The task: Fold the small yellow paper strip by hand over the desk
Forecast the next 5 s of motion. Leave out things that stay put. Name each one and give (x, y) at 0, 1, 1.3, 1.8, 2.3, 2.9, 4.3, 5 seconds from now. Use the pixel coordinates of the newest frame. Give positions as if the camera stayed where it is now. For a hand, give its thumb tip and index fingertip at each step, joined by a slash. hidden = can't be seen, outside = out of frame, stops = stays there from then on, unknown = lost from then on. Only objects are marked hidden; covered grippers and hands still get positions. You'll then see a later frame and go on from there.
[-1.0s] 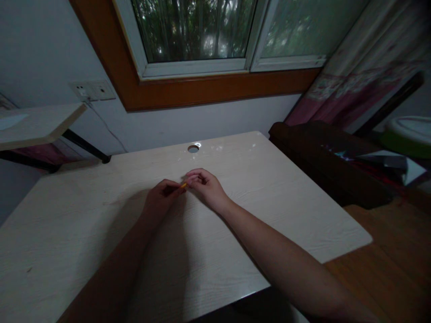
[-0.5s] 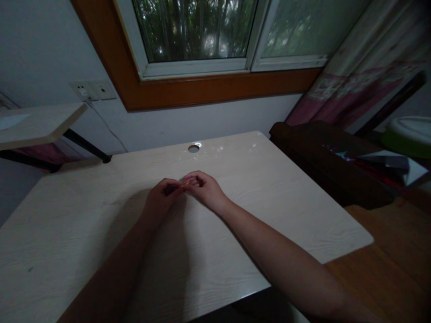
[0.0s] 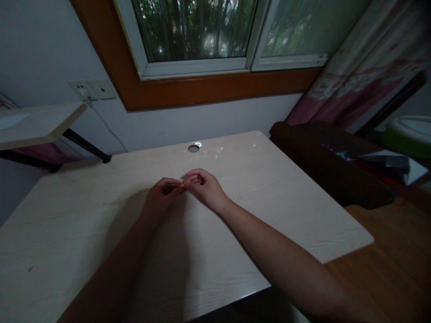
left hand: (183, 187)/(180, 185) (179, 183)/(175, 177) (178, 184)/(175, 179) (179, 185)/(175, 181) (180, 185)/(181, 185) stops
right hand: (185, 184)/(187, 176) (184, 185)/(185, 182) stops

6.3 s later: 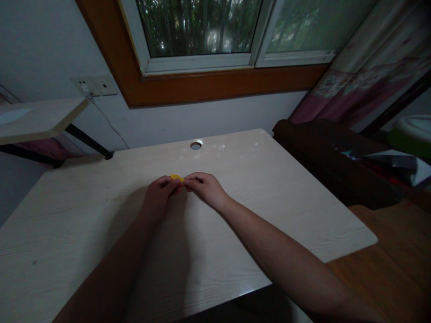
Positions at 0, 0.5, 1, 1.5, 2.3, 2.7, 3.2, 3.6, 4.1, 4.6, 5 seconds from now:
small yellow paper strip: (176, 178) (175, 177) (185, 179) (186, 180) (187, 180) (188, 181) (187, 182) stops
left hand: (179, 180)/(180, 184) (177, 179)/(176, 182) (187, 184)/(185, 189) (186, 184)/(187, 189) (187, 186)/(187, 190) (188, 186)/(188, 191) (188, 186)/(188, 191) (189, 186)/(188, 192) (189, 186)/(188, 193) (188, 187)/(189, 193) (184, 184)/(184, 187)
right hand: (185, 182)/(183, 183) (186, 180)/(185, 178) (188, 181)/(186, 173) (189, 179)/(188, 173) (188, 180)/(188, 180) (190, 179)/(189, 178) (189, 179)/(188, 178) (187, 181)/(188, 180) stops

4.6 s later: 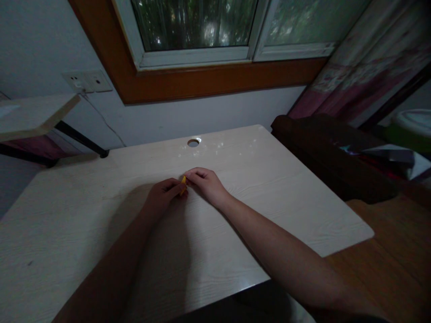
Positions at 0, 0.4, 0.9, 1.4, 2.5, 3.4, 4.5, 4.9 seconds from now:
small yellow paper strip: (184, 180) (182, 180) (173, 176) (173, 175) (182, 178) (185, 180) (178, 179) (178, 178)
left hand: (185, 184)/(186, 191) (180, 182)/(181, 185) (178, 179)/(177, 178) (175, 179)/(167, 168) (184, 185)/(182, 189) (184, 186)/(186, 190) (173, 177)/(176, 180) (176, 179)/(178, 181)
right hand: (187, 175)/(185, 179) (184, 179)/(185, 179) (184, 179)/(184, 181) (182, 186)/(179, 189) (182, 181)/(183, 182) (184, 178)/(185, 182) (181, 181)/(181, 183) (181, 181)/(182, 184)

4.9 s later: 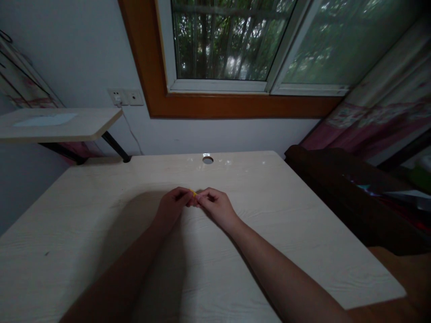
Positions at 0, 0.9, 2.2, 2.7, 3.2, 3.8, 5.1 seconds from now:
small yellow paper strip: (195, 194) (195, 199) (194, 202) (193, 203) (193, 201) (194, 200) (192, 195)
left hand: (193, 194)/(193, 197) (191, 194)/(193, 198) (194, 196)/(192, 195) (191, 195)/(189, 196) (190, 193)/(187, 193) (191, 193)/(189, 192) (188, 191)/(185, 190)

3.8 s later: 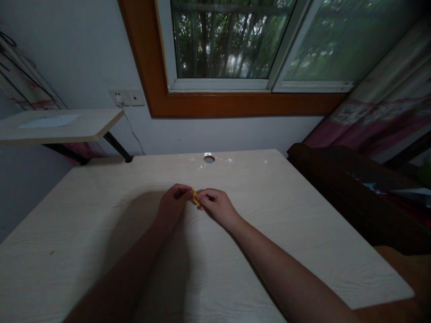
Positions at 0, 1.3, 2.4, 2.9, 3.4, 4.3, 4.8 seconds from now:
small yellow paper strip: (196, 198) (194, 193) (195, 194) (201, 194) (201, 192) stops
left hand: (193, 192)/(191, 191) (190, 190)/(186, 188) (190, 191)/(184, 180) (196, 195)/(196, 197) (198, 200)/(198, 204) stops
right hand: (197, 196)/(195, 201) (199, 193)/(199, 197) (197, 194)/(197, 198) (200, 195)/(198, 198) (204, 188)/(204, 190) (206, 187)/(204, 186) (202, 193)/(202, 189)

